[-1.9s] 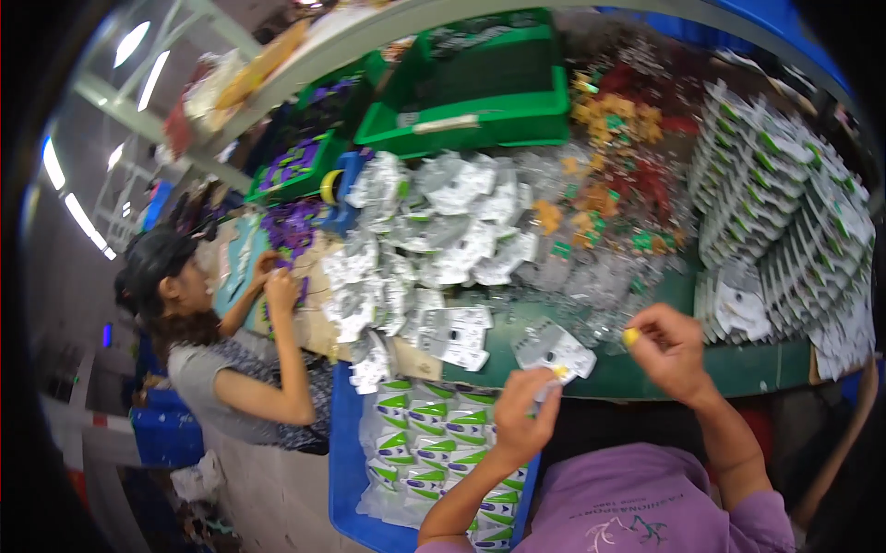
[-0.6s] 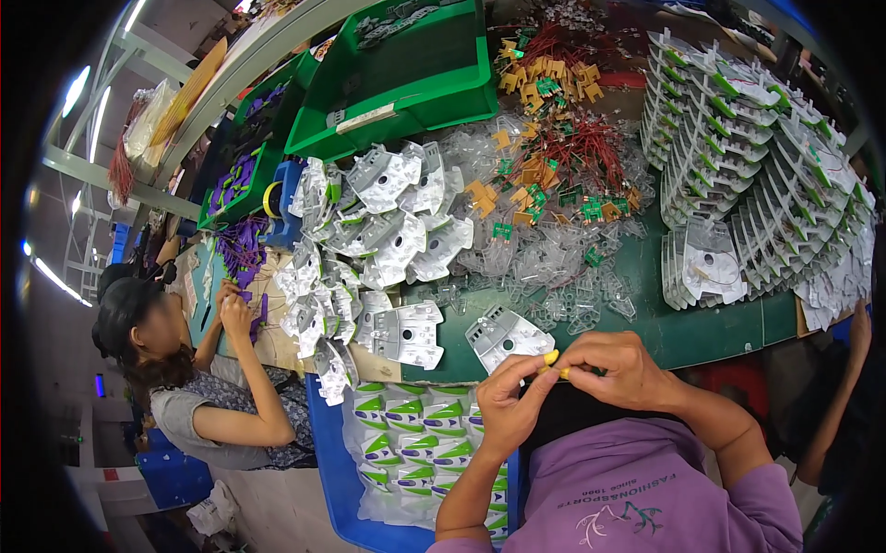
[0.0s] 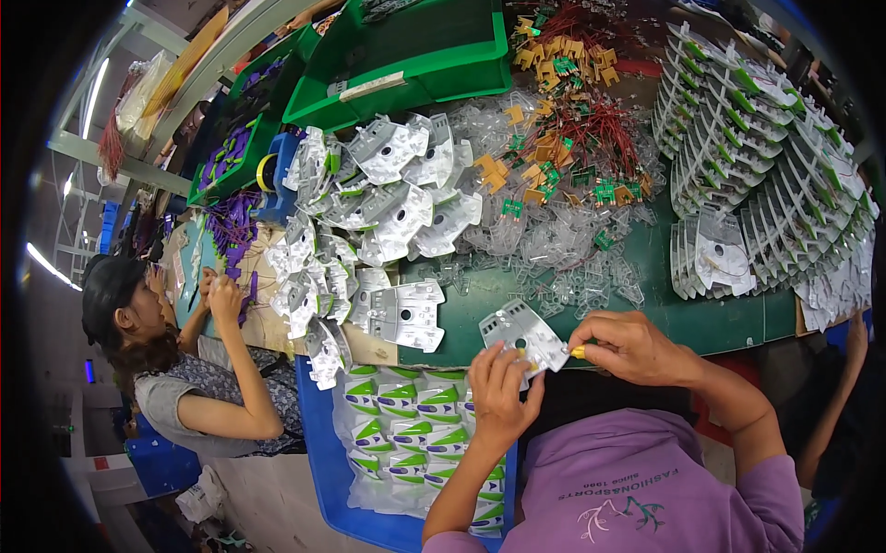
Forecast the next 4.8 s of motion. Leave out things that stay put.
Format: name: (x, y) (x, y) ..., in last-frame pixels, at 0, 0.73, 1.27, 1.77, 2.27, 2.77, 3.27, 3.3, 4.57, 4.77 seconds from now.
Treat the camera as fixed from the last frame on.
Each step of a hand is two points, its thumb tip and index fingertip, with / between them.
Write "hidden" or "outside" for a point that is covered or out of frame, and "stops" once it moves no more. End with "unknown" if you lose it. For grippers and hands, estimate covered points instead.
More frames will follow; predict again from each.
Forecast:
white and grey plastic toy shell: (523, 339) (532, 357) (532, 359) (536, 360) (549, 363) (551, 364) stops
small clear plastic insert: hidden hidden hidden (445, 262) (490, 324) (498, 328) (497, 328) (498, 329) (542, 335) (549, 329)
small circuit board with thin wires: (570, 353) (613, 320) (613, 325) (614, 325) (622, 323) (631, 333) (631, 331) (631, 332) hidden hidden
left hand: (540, 376)/(528, 367) (531, 379)/(520, 371) (510, 339)/(489, 365) (453, 282)/(447, 260) (496, 359)/(494, 344) (511, 340)/(496, 331) (502, 342)/(496, 327) (502, 342)/(497, 326) (541, 362)/(540, 341) (540, 359)/(549, 326)
right hand: (580, 355)/(575, 347) (554, 357)/(546, 348) (553, 356)/(546, 351) (557, 357)/(550, 352) (571, 360)/(564, 354) (574, 359)/(565, 353) (576, 359)/(570, 354) (576, 359)/(570, 354) (580, 372)/(576, 348) (579, 369)/(576, 347)

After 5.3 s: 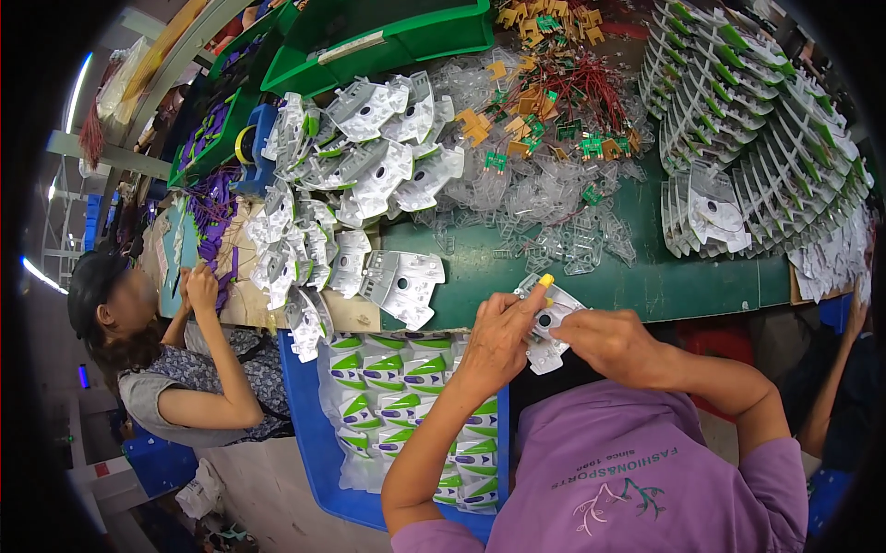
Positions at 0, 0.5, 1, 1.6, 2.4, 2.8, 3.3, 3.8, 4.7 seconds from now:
white and grey plastic toy shell: (547, 322) (553, 324) (723, 194) stops
small circuit board with thin wires: hidden hidden hidden hidden hidden (551, 254) (528, 262) (541, 280) (558, 234)
left hand: (525, 326)/(542, 281) (513, 323)/(530, 289) (592, 306)/(596, 286) (665, 258)/(643, 209) (664, 261)/(653, 209) (627, 321)/(621, 287) (528, 316)/(517, 291) (537, 292)/(531, 277) (334, 153)/(321, 129)
right hand: (574, 345)/(559, 337) (586, 327)/(584, 308) (746, 248)/(752, 238) (732, 249)/(742, 245) (738, 252)/(749, 244) (566, 259)/(563, 248) (553, 262)/(541, 255) (563, 293)/(556, 283) (560, 240)/(562, 234)

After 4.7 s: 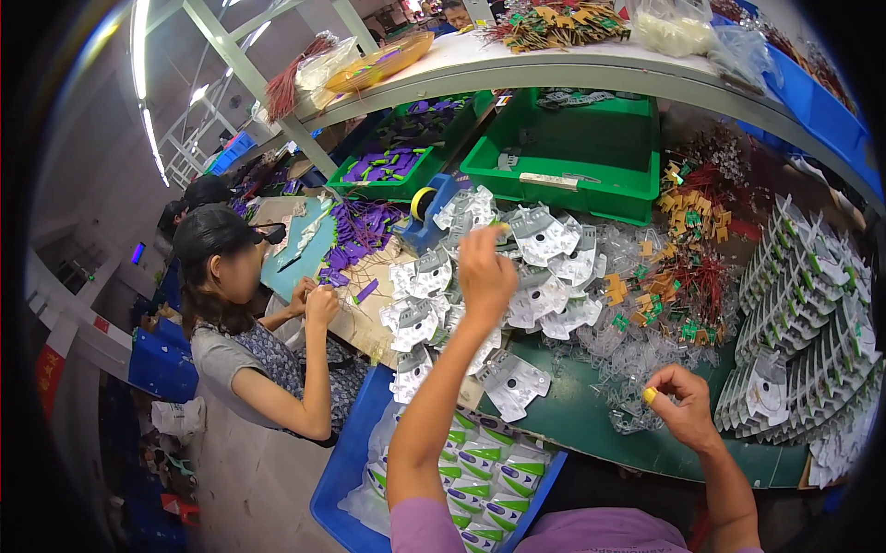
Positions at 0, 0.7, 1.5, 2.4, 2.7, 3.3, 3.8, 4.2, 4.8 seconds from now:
white and grey plastic toy shell: (475, 213) (578, 377) (596, 447) (600, 452) (597, 450) (600, 449) stops
small clear plastic insert: hidden hidden hidden (570, 421) (583, 432) (594, 428) (594, 429) (592, 429) hidden
small circuit board with thin wires: (642, 393) (656, 418) (654, 439) (659, 441) hidden hidden hidden hidden hidden
left hand: (504, 259)/(503, 235) (545, 418)/(550, 413) (566, 477)/(574, 465) (552, 442)/(566, 424) (562, 450)/(573, 436) (575, 452)/(588, 437) (583, 450)/(587, 439) (581, 451)/(586, 442) (584, 449)/(606, 422)
right hand: (642, 397)/(644, 393) (663, 419)/(663, 417) (606, 461)/(601, 446) (612, 460)/(606, 445) (610, 455)/(605, 444) (612, 449)/(613, 442) (619, 449)/(620, 445) (616, 448)/(621, 445) (616, 458)/(619, 445)

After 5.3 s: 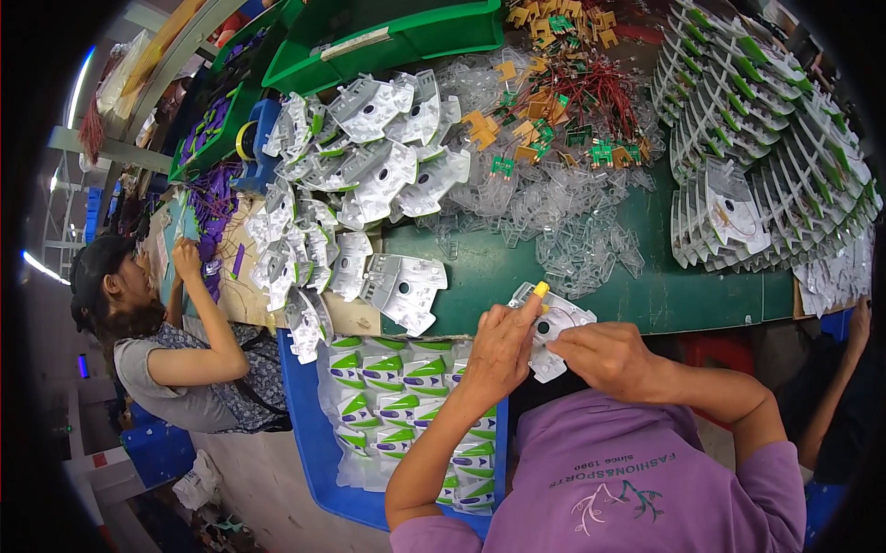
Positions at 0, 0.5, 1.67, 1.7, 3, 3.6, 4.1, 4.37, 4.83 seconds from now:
white and grey plastic toy shell: (547, 329) (555, 326) (745, 201) stops
small circuit board with thin wires: hidden hidden hidden hidden (593, 272) (594, 297) (569, 287) (578, 283) (564, 281)
left hand: (526, 333)/(536, 291) (527, 330)/(530, 289) (591, 334)/(598, 322) (590, 332)/(595, 320) (548, 280)/(540, 241) (560, 288)/(562, 273) (558, 289)/(552, 268) (564, 282)/(562, 265) (551, 285)/(561, 269)
right hand: (575, 357)/(556, 344) (594, 331)/(592, 310) (632, 260)/(637, 249) (613, 247)/(616, 234) (613, 281)/(612, 276) (620, 308)/(617, 303) (588, 292)/(582, 281) (592, 286)/(590, 279) (570, 286)/(566, 282)

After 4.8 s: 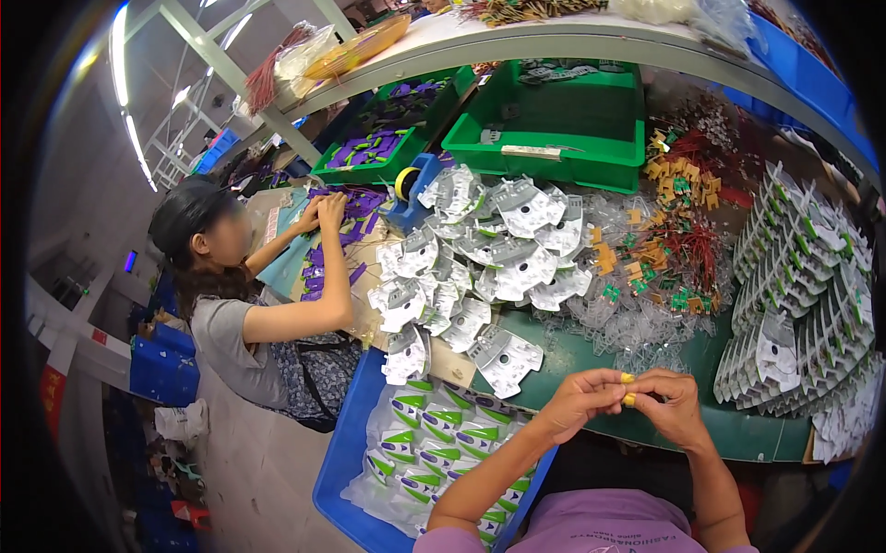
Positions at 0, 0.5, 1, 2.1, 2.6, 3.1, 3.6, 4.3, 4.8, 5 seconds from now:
white and grey plastic toy shell: hidden (451, 184) (476, 207) (612, 434) (632, 402) (623, 423) (625, 425) stops
small clear plastic insert: hidden hidden hidden (628, 389) (576, 389) (572, 389) (615, 408) hidden hidden hidden
small circuit board with thin wires: (629, 390) (673, 398) (663, 407) (666, 434) (690, 396) hidden hidden hidden hidden hidden
left hand: (619, 391)/(629, 381) (472, 188)/(455, 181) (491, 237)/(486, 225) (602, 395)/(621, 384) (564, 395)/(578, 384) (568, 413)/(573, 396) (597, 431)/(611, 416) (603, 427)/(627, 400) stops
right hand: (632, 395)/(630, 391) (676, 403)/(676, 400) (670, 408)/(671, 407) (614, 449)/(614, 443) (640, 412)/(637, 406) (630, 434)/(628, 427) (631, 430)/(627, 418) (630, 449)/(636, 425) (625, 464)/(624, 452) (623, 464)/(622, 451)

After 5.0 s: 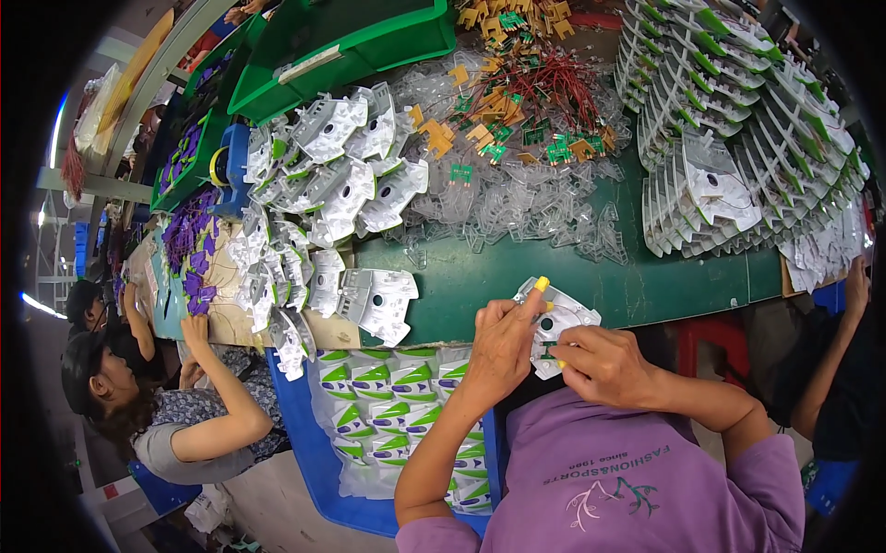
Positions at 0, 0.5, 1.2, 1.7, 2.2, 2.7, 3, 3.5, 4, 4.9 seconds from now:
white and grey plastic toy shell: (552, 326) (571, 331) (729, 169) stops
small circuit board with thin wires: hidden hidden hidden hidden (409, 53) hidden hidden hidden (539, 355) (510, 307)
left hand: (529, 329)/(539, 284) (513, 322)/(518, 298) (542, 326)/(545, 311) (537, 310)/(537, 300) (544, 309)/(545, 300) (551, 296)/(548, 289) (530, 280)/(526, 269) (475, 305)/(465, 278) (469, 328)/(465, 297) (507, 312)/(497, 297)
right hand: (571, 363)/(562, 350) (595, 332)/(594, 313) (755, 219)/(764, 206) (484, 115)/(483, 108) (472, 76)/(454, 63) (552, 81)/(541, 98) (528, 111)/(529, 131) (511, 265)/(540, 281) (519, 303)/(535, 338) (524, 310)/(518, 304)

